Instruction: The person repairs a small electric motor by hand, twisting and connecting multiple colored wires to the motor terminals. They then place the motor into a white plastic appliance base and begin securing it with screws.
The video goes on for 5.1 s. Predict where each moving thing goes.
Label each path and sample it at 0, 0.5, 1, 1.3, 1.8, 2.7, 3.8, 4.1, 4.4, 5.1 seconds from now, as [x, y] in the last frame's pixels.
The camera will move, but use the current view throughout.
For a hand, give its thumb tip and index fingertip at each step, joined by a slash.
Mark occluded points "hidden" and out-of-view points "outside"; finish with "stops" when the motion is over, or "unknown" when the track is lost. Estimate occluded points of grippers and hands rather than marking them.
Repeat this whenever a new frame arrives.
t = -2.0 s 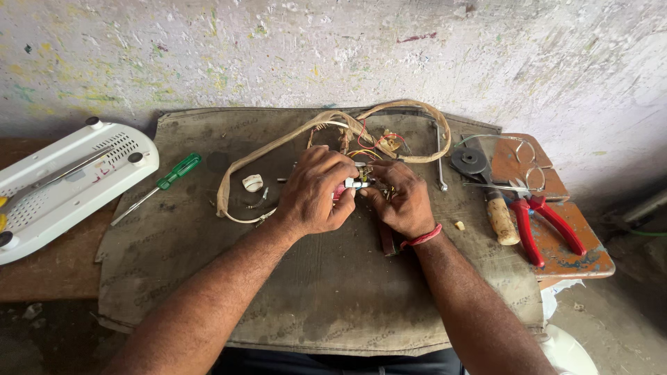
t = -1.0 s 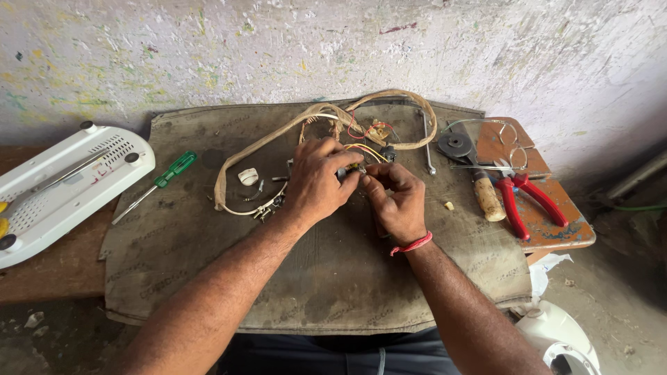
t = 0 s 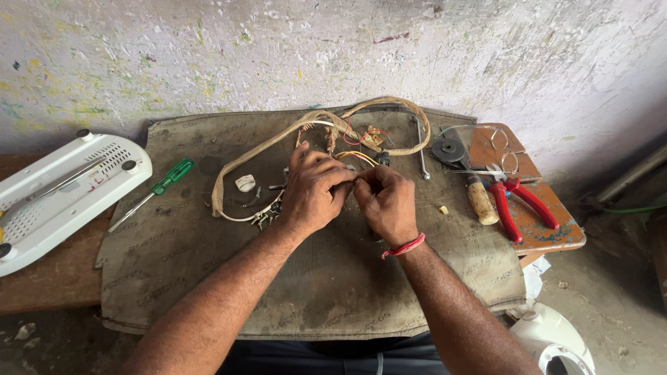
small electric motor with wires: hidden hidden hidden hidden hidden [346, 191] [336, 177] [333, 173] [335, 177] [338, 179]
left hand: [348, 184]/[352, 177] [343, 181]/[352, 177] [344, 181]/[350, 177] [343, 183]/[350, 178] [341, 185]/[351, 179] [347, 178]/[348, 172] [339, 181]/[343, 172] [334, 180]/[341, 167] [337, 184]/[343, 174] [339, 180]/[344, 172]
right hand: [361, 183]/[361, 182] [363, 183]/[363, 181] [362, 184]/[360, 177] [362, 184]/[361, 179] [363, 185]/[363, 183] [366, 180]/[368, 171] [359, 180]/[358, 173] [358, 178]/[356, 171] stops

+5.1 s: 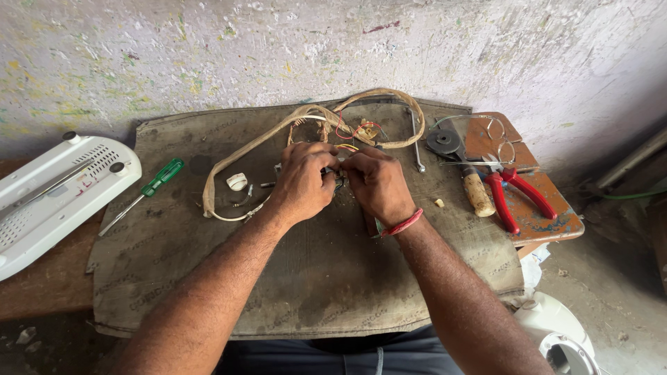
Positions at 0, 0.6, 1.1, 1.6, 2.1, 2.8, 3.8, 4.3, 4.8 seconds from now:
small electric motor with wires: [329, 175] [328, 174] [328, 173] [327, 175] [326, 175] [312, 189] stops
right hand: [349, 172]/[345, 165] [351, 174]/[344, 167] [350, 169]/[347, 164] [347, 176]/[346, 169] [349, 172]/[346, 164] [351, 176]/[345, 168] [365, 198]/[345, 174] [365, 201]/[347, 174] [366, 197]/[351, 179]

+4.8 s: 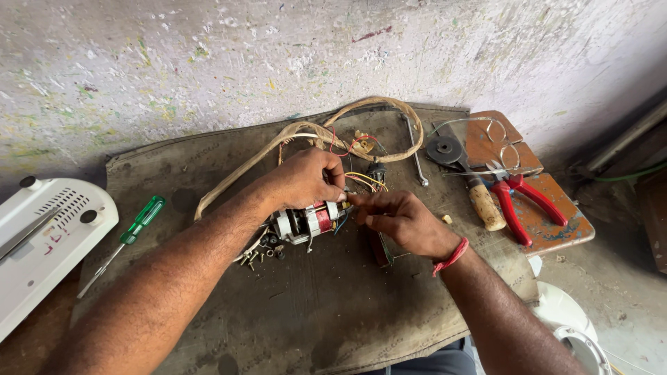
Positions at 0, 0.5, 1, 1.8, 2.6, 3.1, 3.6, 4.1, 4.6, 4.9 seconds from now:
white plastic appliance housing: [566, 328] [566, 328] [566, 328] [560, 346] [475, 149] [3, 250] outside outside stops
right hand: [370, 222]/[352, 203] [368, 231]/[350, 200] [370, 231]/[350, 197] [500, 356]/[530, 359] [466, 268]/[461, 191] outside outside [370, 197]/[371, 189] [347, 208]/[349, 196] [349, 207]/[351, 197]

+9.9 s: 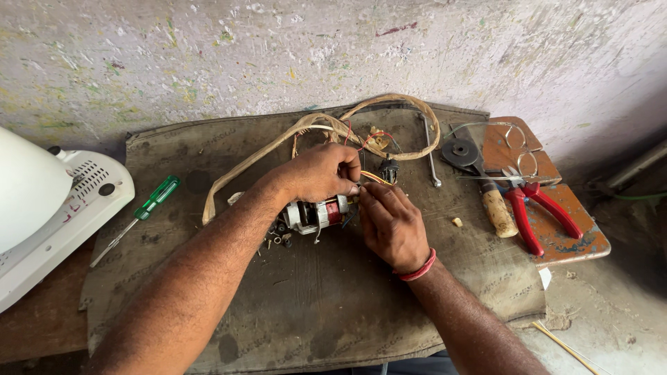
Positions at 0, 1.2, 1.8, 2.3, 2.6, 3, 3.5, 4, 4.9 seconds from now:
right hand: [363, 207]/[359, 192] [370, 222]/[361, 196] [362, 213]/[371, 207] [359, 207]/[361, 207] [365, 207]/[363, 206] [363, 206]/[369, 207] [364, 206]/[377, 205] [365, 205]/[378, 206] [365, 205]/[382, 201]

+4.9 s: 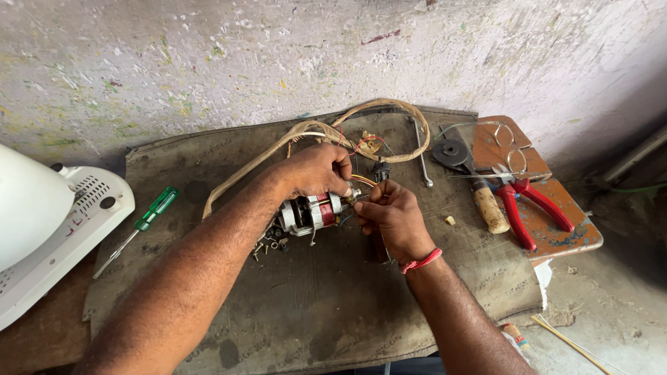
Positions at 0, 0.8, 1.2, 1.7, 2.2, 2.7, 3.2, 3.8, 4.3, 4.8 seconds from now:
right hand: [357, 204]/[373, 199] [355, 214]/[356, 205] [351, 223]/[344, 205] [355, 219]/[349, 207] [355, 215]/[351, 208] [355, 216]/[351, 207] [355, 214]/[351, 203] [357, 224]/[348, 203] [351, 221]/[350, 209] [354, 217]/[348, 203]

